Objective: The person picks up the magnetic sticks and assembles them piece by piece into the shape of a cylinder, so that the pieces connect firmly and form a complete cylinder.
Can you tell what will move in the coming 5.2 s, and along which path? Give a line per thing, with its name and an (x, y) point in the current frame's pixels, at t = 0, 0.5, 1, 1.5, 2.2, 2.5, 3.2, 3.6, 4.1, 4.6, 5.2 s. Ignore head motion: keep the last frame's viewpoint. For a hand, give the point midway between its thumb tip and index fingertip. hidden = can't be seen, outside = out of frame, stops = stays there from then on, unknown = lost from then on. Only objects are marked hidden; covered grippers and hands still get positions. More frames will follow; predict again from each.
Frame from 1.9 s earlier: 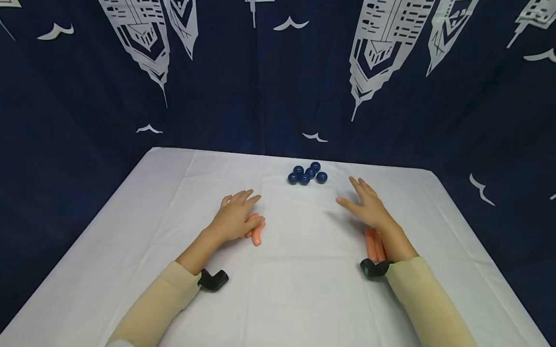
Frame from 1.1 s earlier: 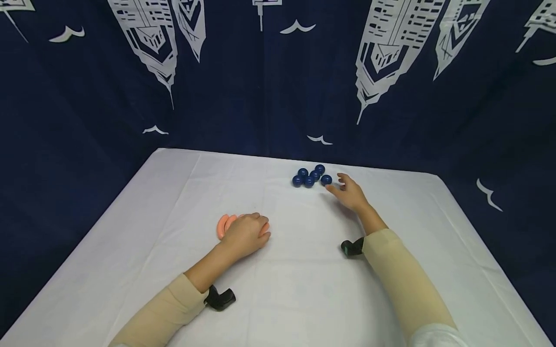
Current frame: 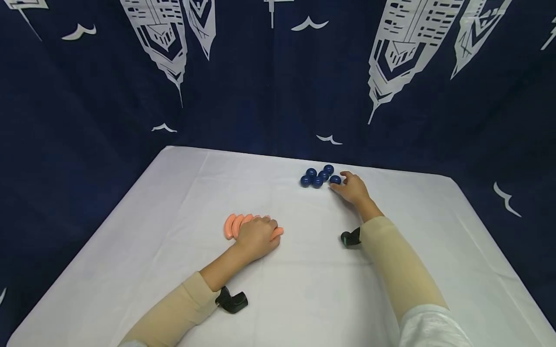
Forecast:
curved orange magnetic stick: (276, 232) (276, 233) (278, 232) (283, 220) (289, 211) (291, 209) (304, 208) (310, 210) (313, 210) (318, 212) (318, 213)
blue magnetic ball: (335, 181) (336, 182) (340, 183) (341, 185) (340, 192) (339, 196) (332, 207) (326, 208) (328, 211) (331, 218) (331, 221)
left hand: (280, 235) (281, 234) (281, 234) (287, 222) (296, 213) (298, 210) (313, 209) (318, 211) (320, 211) (327, 212) (326, 213)
right hand: (343, 179) (342, 181) (346, 182) (347, 184) (346, 191) (343, 196) (336, 207) (330, 209) (332, 211) (337, 219) (335, 223)

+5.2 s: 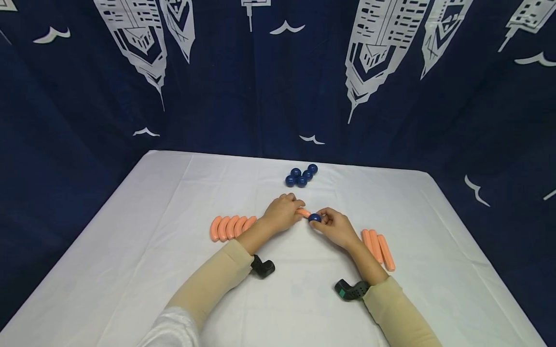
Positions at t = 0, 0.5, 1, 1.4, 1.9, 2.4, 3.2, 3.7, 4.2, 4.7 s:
curved orange magnetic stick: (248, 225) (247, 228) (245, 231) (252, 231) (259, 229) (278, 230) (298, 235) (303, 237) stops
left hand: (310, 211) (278, 217) (256, 224) (260, 226) (266, 231) (285, 233) (304, 240) (311, 241) stops

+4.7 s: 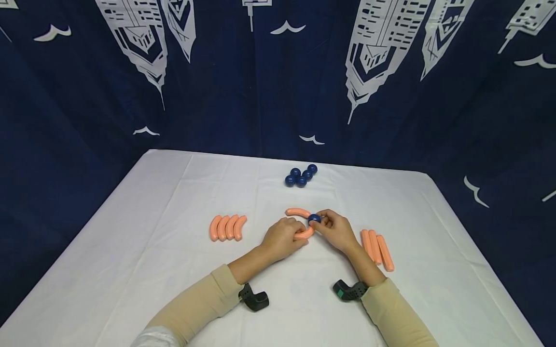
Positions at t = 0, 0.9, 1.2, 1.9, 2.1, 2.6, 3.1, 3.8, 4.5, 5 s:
curved orange magnetic stick: (298, 211) (296, 219) (295, 225) (295, 233) (295, 241) (298, 246) (303, 247) (293, 247) (288, 243) (288, 243)
curved orange magnetic stick: (305, 234) (309, 241) (318, 242) (322, 237) (321, 233) (318, 226) (312, 223) (297, 222) (290, 218) (290, 218)
blue magnetic ball: (314, 220) (311, 221) (309, 221) (307, 222) (304, 222) (302, 226) (293, 226) (280, 229) (274, 226) (273, 226)
left hand: (313, 237) (300, 218) (302, 222) (303, 229) (302, 230) (310, 221) (304, 223) (295, 229) (288, 225) (287, 225)
right hand: (319, 220) (318, 221) (317, 222) (319, 229) (317, 227) (314, 226) (315, 224) (318, 213) (311, 185) (308, 181)

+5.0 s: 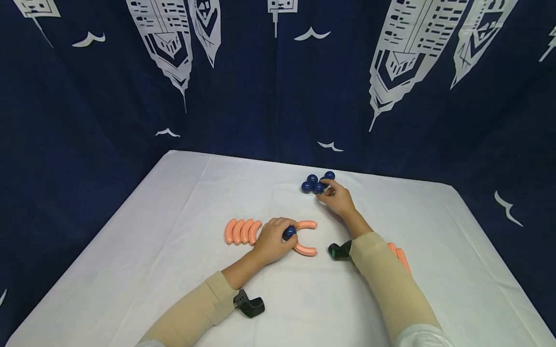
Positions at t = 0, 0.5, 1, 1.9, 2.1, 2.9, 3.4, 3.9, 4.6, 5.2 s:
blue magnetic ball: (319, 188) (318, 191) (323, 195) (329, 207) (328, 212) (325, 226) stops
right hand: (325, 188) (324, 191) (329, 194) (335, 208) (335, 212) (332, 227) (331, 229) (330, 229) (329, 226) (331, 221)

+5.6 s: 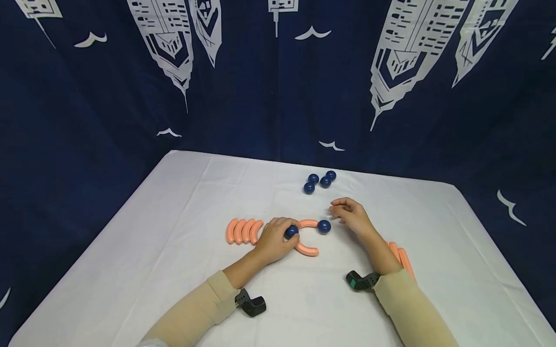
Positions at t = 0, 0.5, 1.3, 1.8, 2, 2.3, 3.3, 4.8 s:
blue magnetic ball: (325, 181) (325, 181) (325, 182) (326, 185) (326, 187) (330, 187) (337, 195) (329, 220)
right hand: (339, 206) (335, 193) (331, 182) (331, 186) (332, 187) (336, 186) (343, 193) (334, 221)

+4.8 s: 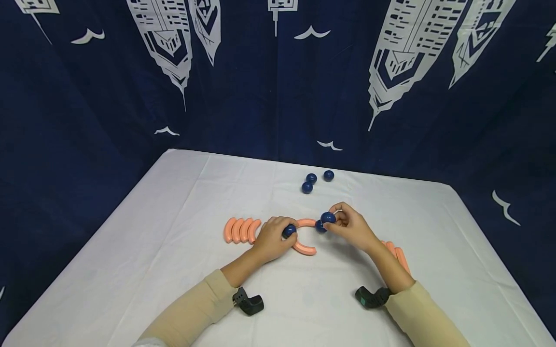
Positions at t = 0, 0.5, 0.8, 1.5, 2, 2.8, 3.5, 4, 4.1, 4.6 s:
curved orange magnetic stick: (306, 223) (306, 223) (306, 223) (306, 223) (306, 223) (306, 223) (304, 222) (316, 224) (319, 225) (324, 233)
blue magnetic ball: (289, 230) (290, 230) (289, 230) (289, 230) (290, 230) (291, 231) (290, 229) (300, 221) (303, 221) (309, 224)
blue magnetic ball: (321, 227) (321, 227) (321, 227) (321, 227) (321, 227) (321, 227) (327, 233) (331, 238) (333, 241) (333, 251)
blue magnetic ball: (328, 219) (326, 238) (324, 243) (323, 249) (321, 250) (321, 251) (321, 249) (315, 252) (314, 252) (308, 257)
left hand: (304, 230) (303, 230) (304, 230) (304, 230) (304, 230) (308, 229) (318, 255) (312, 247) (309, 244) (311, 238)
right hand: (333, 220) (330, 238) (329, 244) (327, 250) (325, 251) (330, 231) (312, 220) (326, 225) (329, 227) (336, 237)

